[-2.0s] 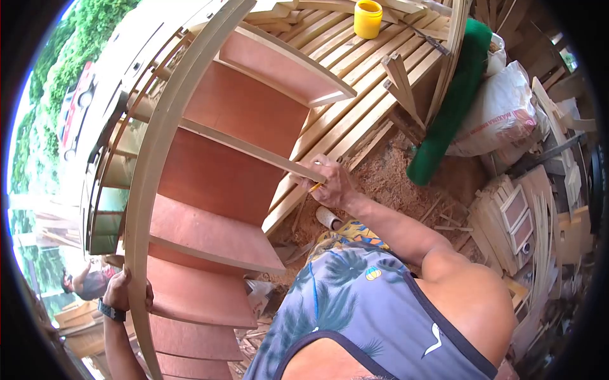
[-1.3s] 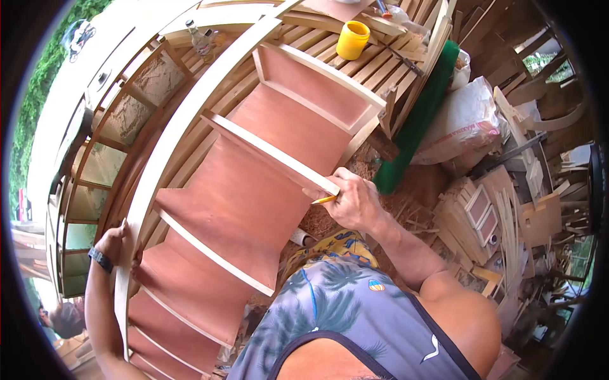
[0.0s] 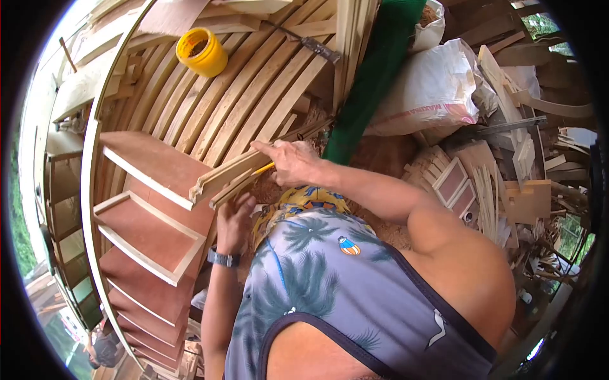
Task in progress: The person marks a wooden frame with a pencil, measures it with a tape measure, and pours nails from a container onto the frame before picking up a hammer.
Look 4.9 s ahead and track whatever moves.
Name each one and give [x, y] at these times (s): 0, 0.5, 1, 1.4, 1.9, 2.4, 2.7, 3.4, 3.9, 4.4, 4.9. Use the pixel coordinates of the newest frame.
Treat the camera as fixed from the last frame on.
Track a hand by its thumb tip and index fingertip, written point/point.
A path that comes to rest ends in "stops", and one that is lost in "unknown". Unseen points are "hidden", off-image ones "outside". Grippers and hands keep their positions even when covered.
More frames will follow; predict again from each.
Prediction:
yellow pencil: [264, 168] [324, 101] [387, 41] [315, 110] [228, 212] [157, 272] [79, 157] [121, 175] [116, 189] [114, 195] [42, 167]
yellow tape measure: hidden hidden hidden [303, 157] [242, 241] [226, 287] [231, 291] [208, 265] [218, 275] [258, 270] [276, 278]
bundle of short wooden sticks: [257, 163] [374, 41] [353, 34] [345, 54] [345, 54] [345, 54] [345, 54] [345, 54] hidden hidden hidden
long thin wooden strip: [90, 171] [90, 171] [90, 171] [90, 171] [90, 171] [90, 171] [90, 171] [90, 171] [90, 171] [103, 313] [67, 302]
left hand: [255, 204]/[235, 183] [390, 48]/[366, 43] [366, 39]/[333, 27] [283, 126]/[307, 129] [232, 238]/[242, 227] [227, 288]/[227, 280] [221, 288]/[216, 279] [184, 270]/[188, 260] [200, 281]/[198, 270] [236, 277]/[239, 273] [255, 291]/[260, 284]
right hand: [276, 175]/[259, 141] [371, 60]/[368, 54] [362, 49]/[367, 34] [292, 126]/[290, 127] [232, 230]/[237, 223] [171, 285]/[164, 279] [87, 155]/[90, 151] [127, 158]/[122, 167] [118, 181]/[114, 187] [103, 179]/[93, 184] [56, 157]/[51, 162]

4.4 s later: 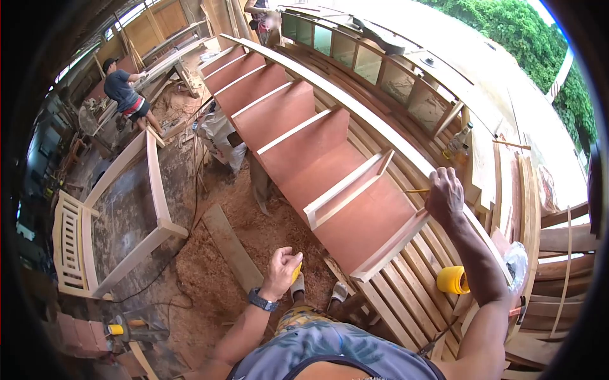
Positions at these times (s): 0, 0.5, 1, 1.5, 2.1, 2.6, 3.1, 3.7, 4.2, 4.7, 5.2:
yellow pencil: [417, 191] [478, 146] [484, 125] [478, 145] [459, 154] hidden hidden [389, 222] [375, 238] [368, 247] [427, 164]
yellow tape measure: [295, 273] [291, 293] [298, 291] [303, 290] [298, 291] [316, 284] [338, 276] [379, 262] [372, 279] [367, 280] [321, 303]
long thin wooden strip: [343, 97] [372, 77] [394, 46] [374, 78] [371, 103] [389, 133] hidden hidden hidden hidden hidden
left hand: [300, 254]/[294, 249] [289, 272]/[289, 275] [295, 271]/[295, 276] [301, 269]/[300, 274] [293, 270]/[297, 275] [308, 268]/[320, 265] [334, 258]/[341, 257] [389, 261]/[372, 239] [379, 280]/[367, 258] [374, 280]/[361, 258] [304, 306]/[302, 302]
right hand: [433, 191]/[436, 179] [476, 168]/[474, 154] [486, 143]/[483, 132] [473, 164]/[473, 156] [464, 169]/[462, 162] [439, 187]/[440, 187] [437, 195]/[436, 192] [401, 254]/[390, 246] [391, 263]/[388, 262] [388, 267]/[375, 260] [432, 191]/[428, 190]

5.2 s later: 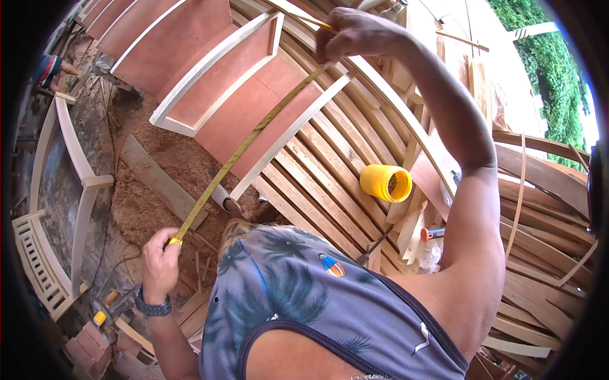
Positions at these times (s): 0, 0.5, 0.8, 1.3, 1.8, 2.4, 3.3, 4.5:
yellow pencil: [314, 22] [356, 23] [393, 28] [387, 38] [319, 108] [274, 109] [302, 141] [293, 126]
yellow tape measure: [174, 244] [184, 245] [184, 239] [185, 238] [185, 236] [187, 238] [188, 238] [119, 200]
left hand: [177, 242]/[179, 235] [184, 239]/[183, 243] [184, 233]/[182, 239] [183, 232]/[182, 235] [183, 229]/[183, 233] [185, 233]/[184, 238] [185, 234]/[183, 241] [119, 196]/[120, 201]
right hand: [324, 60]/[320, 60] [342, 1]/outside outside/[349, 6] outside/[346, 49] [282, 137]/[277, 137] [329, 120]/[271, 97] [276, 156]/[272, 160] [268, 141]/[264, 146]

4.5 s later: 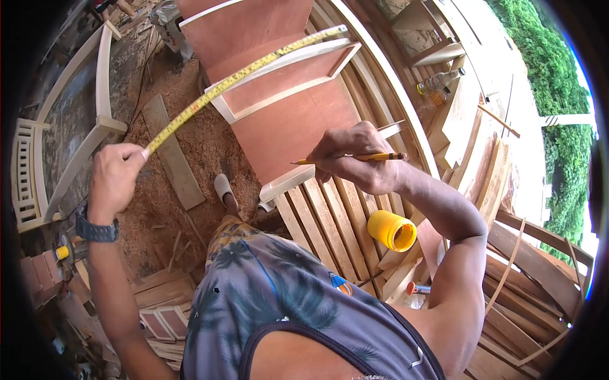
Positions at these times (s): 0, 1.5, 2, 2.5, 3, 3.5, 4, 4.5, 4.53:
yellow pencil: [352, 158] [310, 33] [299, 39] stops
yellow tape measure: [143, 155] [152, 119] [154, 120] [154, 120] [154, 119] [153, 119] stops
left hand: [145, 151]/[142, 156] [153, 116]/[148, 120] [154, 117]/[149, 120] [155, 118]/[149, 122] [155, 117]/[150, 120] [155, 116]/[149, 122] [154, 116]/[151, 120] [151, 113]/[148, 118] [150, 113]/[148, 118]
right hand: [327, 162]/[318, 164] [282, 44]/[267, 53] [272, 49]/[257, 58] [267, 51]/[257, 60] [267, 52]/[252, 60] [266, 52]/[253, 60] [268, 55]/[254, 62] [273, 53]/[257, 60] [274, 52]/[259, 59]

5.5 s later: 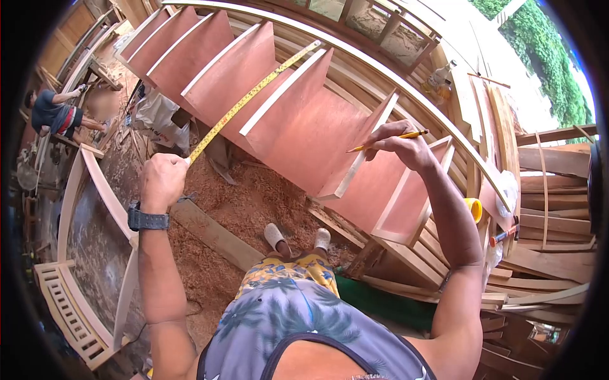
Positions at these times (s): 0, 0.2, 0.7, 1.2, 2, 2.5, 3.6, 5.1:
yellow pencil: [390, 141] [388, 136] [372, 93] [315, 67] [290, 67] [290, 67] [281, 90] hidden
yellow tape measure: [186, 163] [189, 161] [197, 165] [204, 170] [204, 171] [204, 171] [146, 140] [158, 126]
left hand: [187, 159]/[183, 164] [188, 159]/[185, 162] [195, 162]/[191, 166] [204, 167]/[199, 173] [204, 168]/[201, 173] [205, 171]/[198, 174] [147, 137]/[145, 141] [157, 131]/[154, 138]
right hand: [379, 144]/[367, 146] [376, 141]/[365, 143] [357, 99]/[346, 103] [291, 85]/[284, 90] [274, 82]/[265, 94] [271, 87]/[268, 95] [261, 107]/[254, 105] [215, 52]/[214, 56]

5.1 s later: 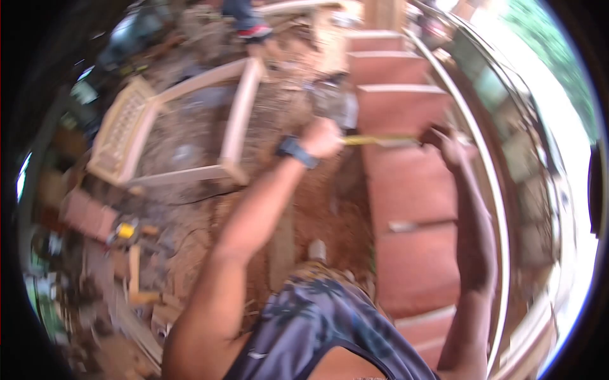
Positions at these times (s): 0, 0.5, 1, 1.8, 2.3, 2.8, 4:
yellow tape measure: [341, 142] [340, 140] [337, 139] [337, 139] [337, 140] [336, 139] [330, 83]
left hand: [337, 144]/[329, 145] [338, 142]/[329, 143] [339, 137]/[332, 136] [340, 139]/[335, 138] [338, 138]/[333, 137] [338, 138]/[332, 137] [330, 83]/[326, 84]
right hand: [429, 139]/[424, 139] [431, 136]/[424, 141] [429, 131]/[420, 132] [423, 134]/[413, 136] [422, 135]/[412, 137] [422, 134]/[412, 137] [423, 128]/[416, 130]

